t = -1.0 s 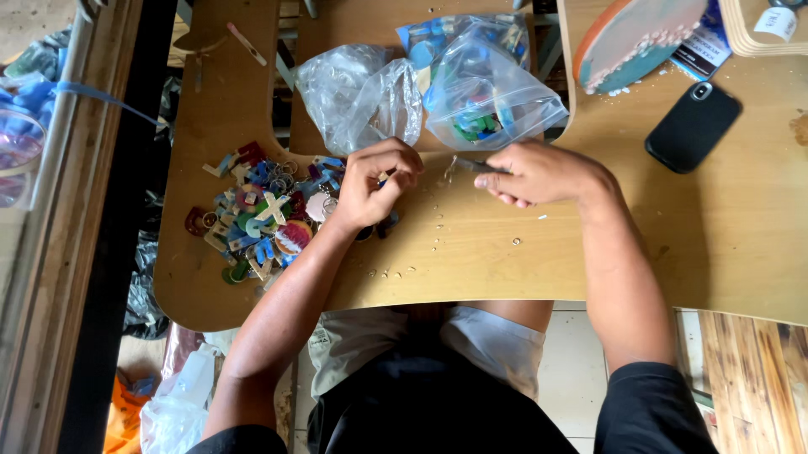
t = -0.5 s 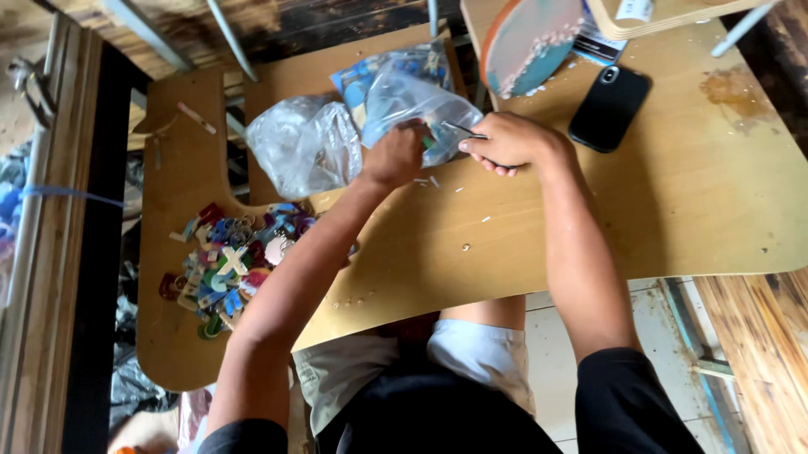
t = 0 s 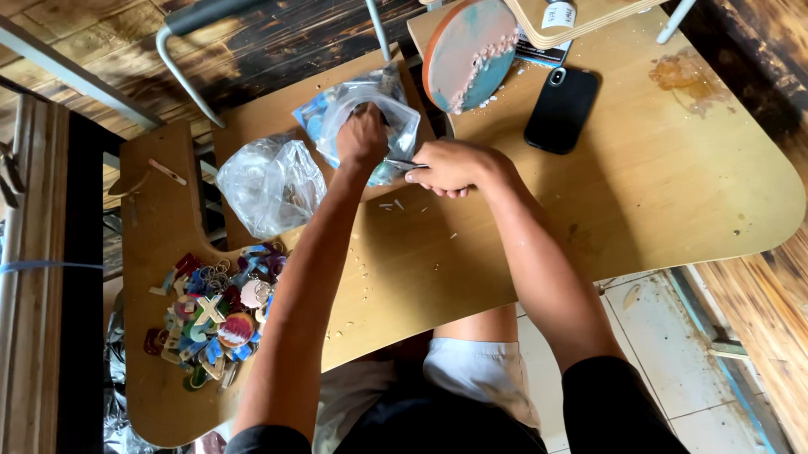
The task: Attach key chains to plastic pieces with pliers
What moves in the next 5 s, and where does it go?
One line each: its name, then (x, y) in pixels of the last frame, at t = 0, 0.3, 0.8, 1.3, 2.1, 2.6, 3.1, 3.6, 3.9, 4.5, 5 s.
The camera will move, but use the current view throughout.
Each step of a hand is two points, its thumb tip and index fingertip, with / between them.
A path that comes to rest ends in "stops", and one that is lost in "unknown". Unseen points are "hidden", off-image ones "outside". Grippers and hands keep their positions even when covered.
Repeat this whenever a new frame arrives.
black-handled pliers: (410, 165) (402, 169) (401, 167) (402, 169) (399, 169) (397, 166) (399, 166) (403, 169) (387, 194) (354, 241) (354, 245)
blue and cream letter M: hidden hidden hidden hidden hidden hidden hidden hidden (331, 204) (292, 240) (298, 242)
left hand: (381, 125)/(376, 122) (384, 112)/(380, 115) (370, 115)/(368, 114) (363, 114)/(365, 121) (372, 103)/(367, 110) (366, 101)/(361, 109) (372, 114)/(369, 123) (371, 161)/(373, 156) (338, 216)/(321, 199) (290, 229)/(296, 212) (301, 241)/(313, 224)
right hand: (416, 178)/(432, 192) (405, 182)/(423, 194) (406, 180)/(421, 193) (405, 180)/(421, 192) (403, 181)/(419, 192) (401, 182)/(417, 193) (402, 181)/(417, 192) (403, 182)/(421, 194) (384, 206)/(403, 217) (354, 256)/(377, 263) (353, 263)/(377, 267)

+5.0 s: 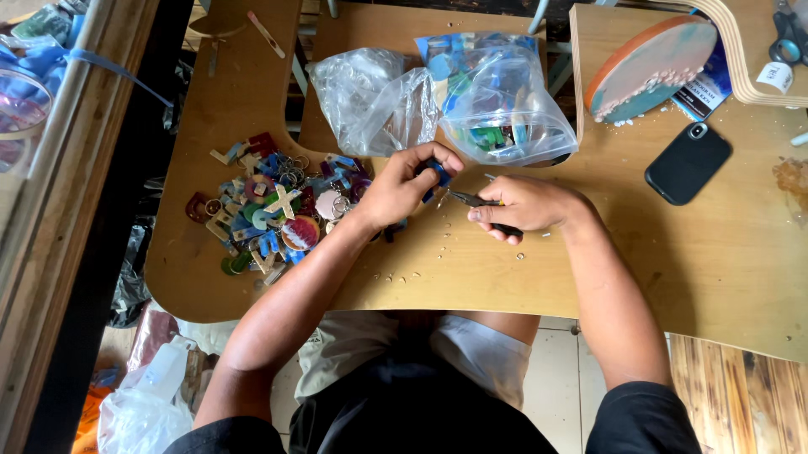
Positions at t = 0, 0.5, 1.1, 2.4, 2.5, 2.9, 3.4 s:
blue and cream letter M: (433, 175) (434, 179) (433, 187) (417, 246) stops
left hand: (436, 175)/(461, 165) (437, 177)/(461, 171) (439, 187)/(458, 194) (436, 186)/(440, 178) (435, 193)/(441, 184) (446, 194)/(448, 189) (450, 184)/(449, 182)

